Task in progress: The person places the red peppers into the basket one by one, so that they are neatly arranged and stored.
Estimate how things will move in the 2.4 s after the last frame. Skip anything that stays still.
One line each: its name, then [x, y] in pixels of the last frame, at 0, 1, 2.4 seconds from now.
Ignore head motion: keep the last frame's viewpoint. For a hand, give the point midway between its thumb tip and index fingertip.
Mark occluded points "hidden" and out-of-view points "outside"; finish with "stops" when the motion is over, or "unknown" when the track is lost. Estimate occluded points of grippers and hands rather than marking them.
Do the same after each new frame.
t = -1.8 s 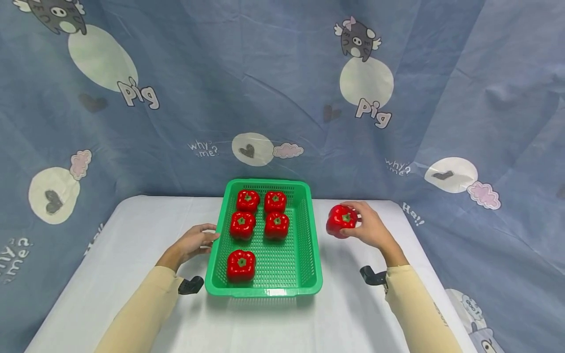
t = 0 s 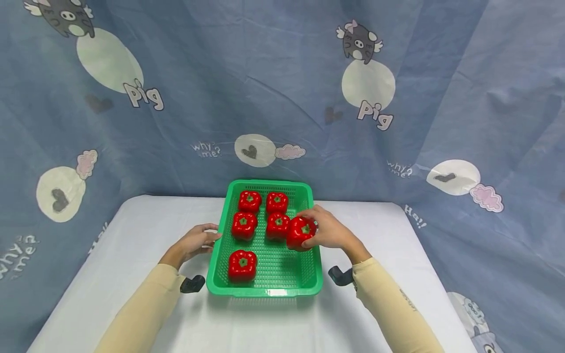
red bell pepper: [301, 233] [288, 248] [285, 261]
right hand: [291, 231] [278, 247] [274, 260]

